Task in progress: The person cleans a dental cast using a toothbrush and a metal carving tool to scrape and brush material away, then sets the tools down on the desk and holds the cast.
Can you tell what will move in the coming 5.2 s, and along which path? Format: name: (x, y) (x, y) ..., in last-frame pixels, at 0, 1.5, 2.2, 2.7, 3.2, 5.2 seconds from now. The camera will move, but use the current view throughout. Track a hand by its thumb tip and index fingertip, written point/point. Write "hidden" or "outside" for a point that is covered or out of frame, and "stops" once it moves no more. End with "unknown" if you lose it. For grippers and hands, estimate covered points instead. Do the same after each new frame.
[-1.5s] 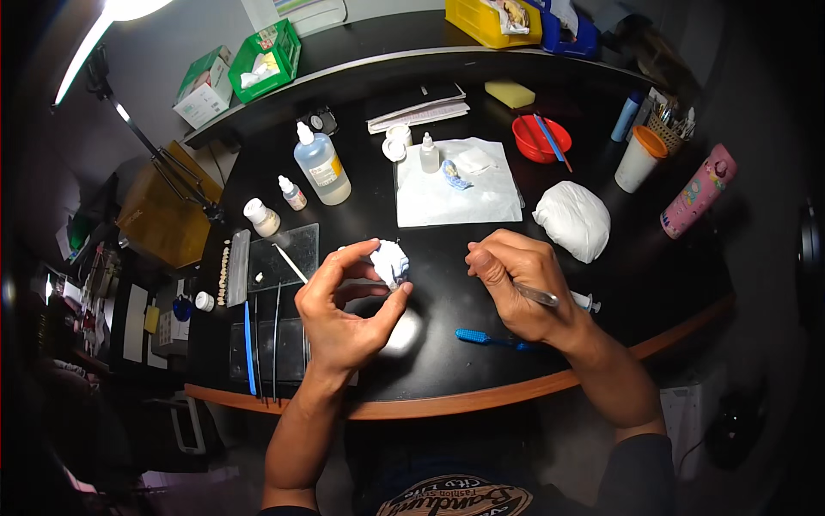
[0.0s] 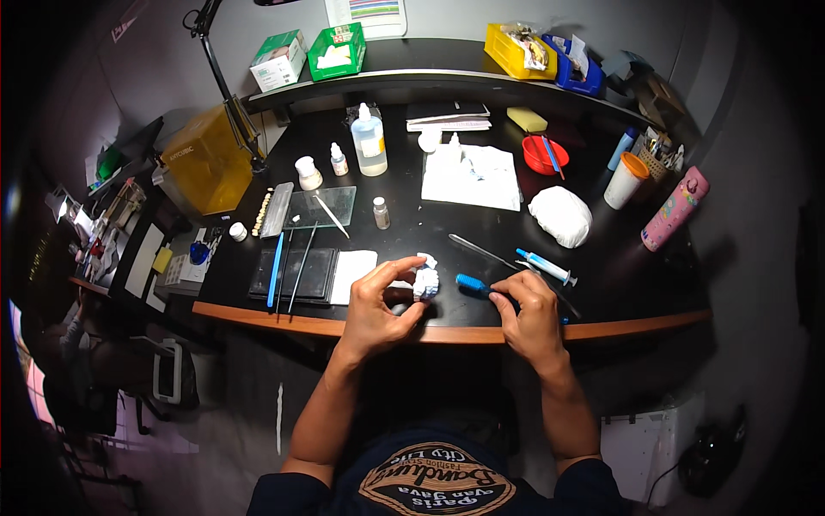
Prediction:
blue toothbrush: (503, 294) (442, 294) (459, 292) (469, 285) (482, 282) (462, 290)
right hand: (498, 291)/(499, 284) (459, 291)/(451, 282) (473, 288)/(472, 280) (486, 282)/(484, 274) (500, 282)/(497, 273) (476, 290)/(476, 282)

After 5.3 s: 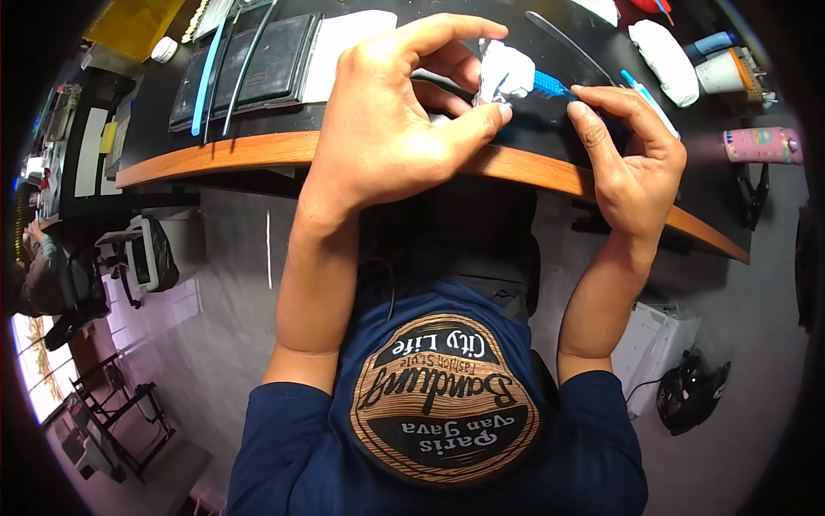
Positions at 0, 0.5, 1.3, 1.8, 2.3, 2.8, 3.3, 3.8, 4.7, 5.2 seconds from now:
white and blue dental cast: (504, 74) (502, 77) (500, 77) (504, 79) (506, 84) (506, 84) (508, 87) (506, 84) (501, 73) (475, 48)
blue toothbrush: (576, 97) (575, 105) (588, 107) (592, 113) (591, 106) (587, 109) (589, 113) (577, 131) (598, 103) (605, 85)
left hand: (499, 107)/(504, 34) (493, 109)/(501, 36) (493, 107)/(502, 34) (487, 107)/(512, 35) (483, 113)/(520, 45) (481, 111)/(523, 46) (488, 116)/(520, 47) (496, 115)/(509, 40) (494, 109)/(504, 34) (407, 29)/(457, 21)
right hand: (577, 104)/(580, 90) (579, 108)/(581, 92) (588, 112)/(594, 99) (597, 116)/(600, 104) (593, 111)/(598, 100) (592, 112)/(597, 103) (590, 116)/(597, 106) (583, 128)/(591, 122) (601, 102)/(608, 95) (598, 83)/(609, 70)

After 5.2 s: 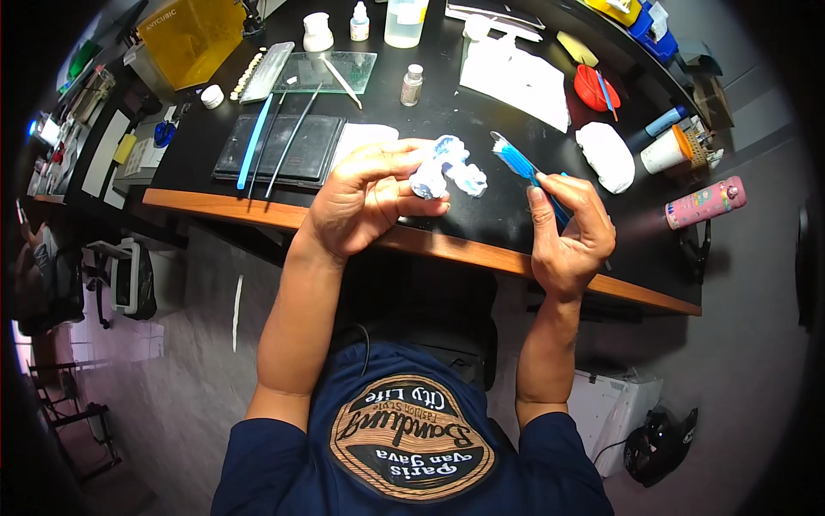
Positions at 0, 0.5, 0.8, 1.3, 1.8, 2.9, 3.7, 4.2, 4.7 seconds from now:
white and blue dental cast: (447, 166) (442, 162) (439, 163) (448, 170) (455, 186) (460, 195) (462, 197) stops
blue toothbrush: (541, 184) (541, 184) (533, 208) (483, 181) stops
metal carving tool: (520, 157) (520, 157) (520, 157) (522, 164) (562, 246) (539, 224) (539, 233) stops
left hand: (407, 150)/(438, 145) (396, 141)/(434, 145) (405, 150)/(438, 130) (425, 162)/(443, 140) (447, 181)/(457, 155) (460, 223)/(460, 174) (469, 220)/(460, 179) (469, 223)/(466, 175) (466, 225)/(466, 175)
right hand: (531, 186)/(538, 176) (533, 185)/(536, 176) (524, 193)/(527, 185) (544, 172)/(547, 169) (567, 200)/(565, 204) (493, 193)/(498, 184) (489, 196)/(496, 197) (492, 198)/(497, 201) (491, 198)/(499, 203)

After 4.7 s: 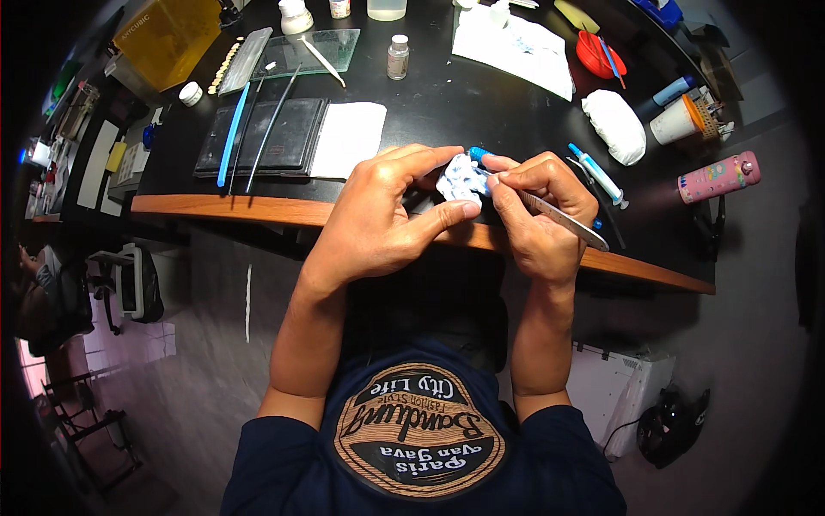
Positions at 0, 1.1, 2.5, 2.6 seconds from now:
metal carving tool: (552, 213) (554, 215) (604, 198) (594, 191)
left hand: (466, 207)/(464, 150) (471, 210)/(459, 154) (462, 197)/(457, 130) (461, 184)/(446, 126)
right hand: (494, 175)/(502, 180) (495, 176)/(501, 180) (532, 149)/(541, 152) (521, 149)/(530, 151)

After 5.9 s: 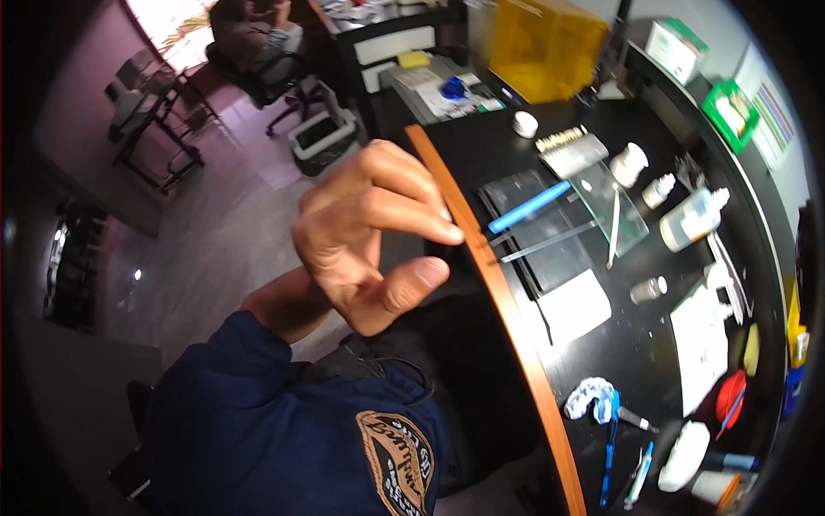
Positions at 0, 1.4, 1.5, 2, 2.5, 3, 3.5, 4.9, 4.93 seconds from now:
left hand: (435, 270)/(435, 225) (401, 250)/(379, 182) (407, 255)/(372, 172) (448, 410)/(454, 391) (423, 308)/(362, 178) (419, 297)/(380, 177) (412, 276)/(386, 176) (380, 237)/(378, 221) (375, 235)/(377, 228)

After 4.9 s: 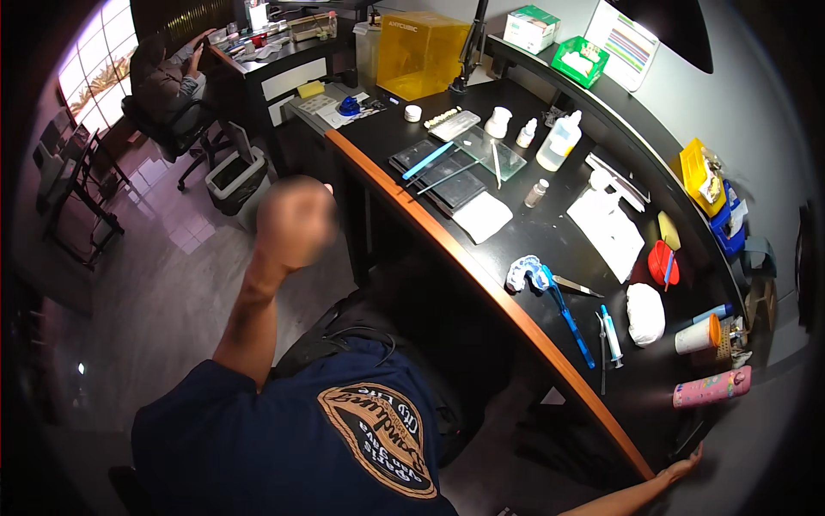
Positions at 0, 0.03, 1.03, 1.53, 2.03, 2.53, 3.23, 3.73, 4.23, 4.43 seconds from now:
left hand: (329, 189)/(324, 184) (325, 189)/(324, 190) (337, 205)/(326, 163) stops
right hand: (694, 450)/(701, 436) (694, 448)/(700, 435) (694, 447)/(698, 434) (694, 447)/(692, 439) (694, 446)/(698, 432) (692, 449)/(700, 436) (696, 452)/(702, 438) (693, 459)/(689, 451) (691, 459)/(681, 452) (691, 468)/(685, 457)

